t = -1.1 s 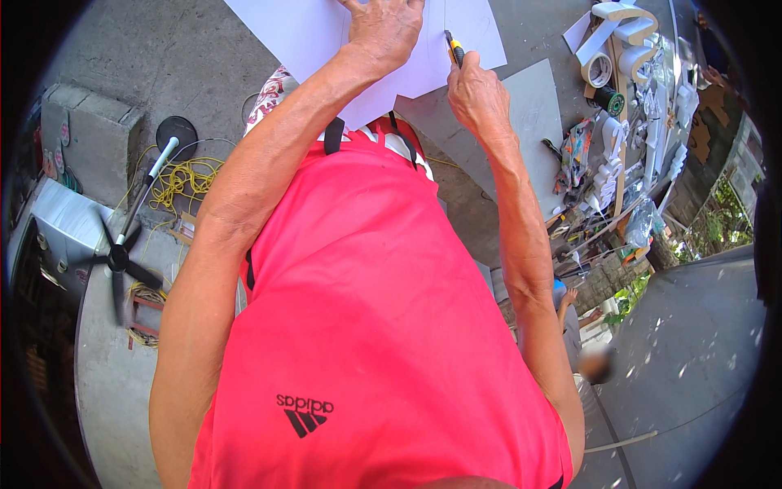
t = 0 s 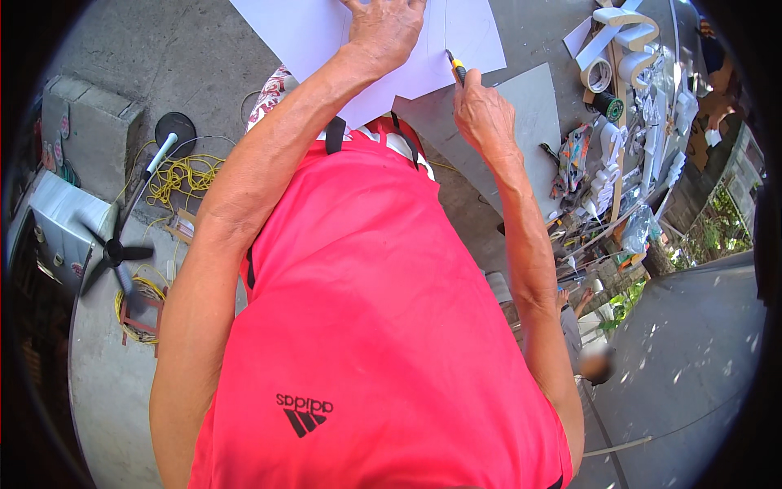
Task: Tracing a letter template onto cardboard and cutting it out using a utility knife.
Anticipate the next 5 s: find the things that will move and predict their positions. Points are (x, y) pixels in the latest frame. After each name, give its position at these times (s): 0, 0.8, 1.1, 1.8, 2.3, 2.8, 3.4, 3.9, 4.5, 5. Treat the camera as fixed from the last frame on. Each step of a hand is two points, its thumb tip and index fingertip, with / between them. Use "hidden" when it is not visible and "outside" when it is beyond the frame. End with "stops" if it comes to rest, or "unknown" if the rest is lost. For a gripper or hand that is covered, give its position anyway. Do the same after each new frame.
yellow and black utility knife: (459, 71) (461, 75) (462, 76) (484, 47) stops
left hand: (407, 12)/outside (405, 13)/outside (402, 46)/outside (423, 64)/outside (424, 65)/outside unknown
right hand: (461, 87)/(472, 93) (466, 90)/(475, 95) (465, 89)/(476, 94) (474, 53)/(480, 66) stops

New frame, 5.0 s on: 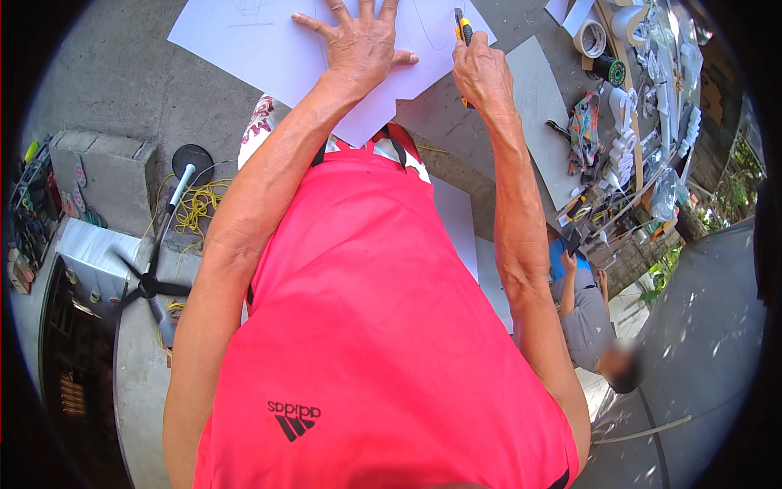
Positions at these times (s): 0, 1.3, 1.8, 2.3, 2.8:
yellow and black utility knife: (464, 33) (462, 45) (460, 48) (459, 52) (459, 54)
right hand: (459, 44)/(473, 52) (455, 55)/(470, 63) (454, 57)/(468, 67) (453, 62)/(465, 74) (451, 64)/(465, 73)

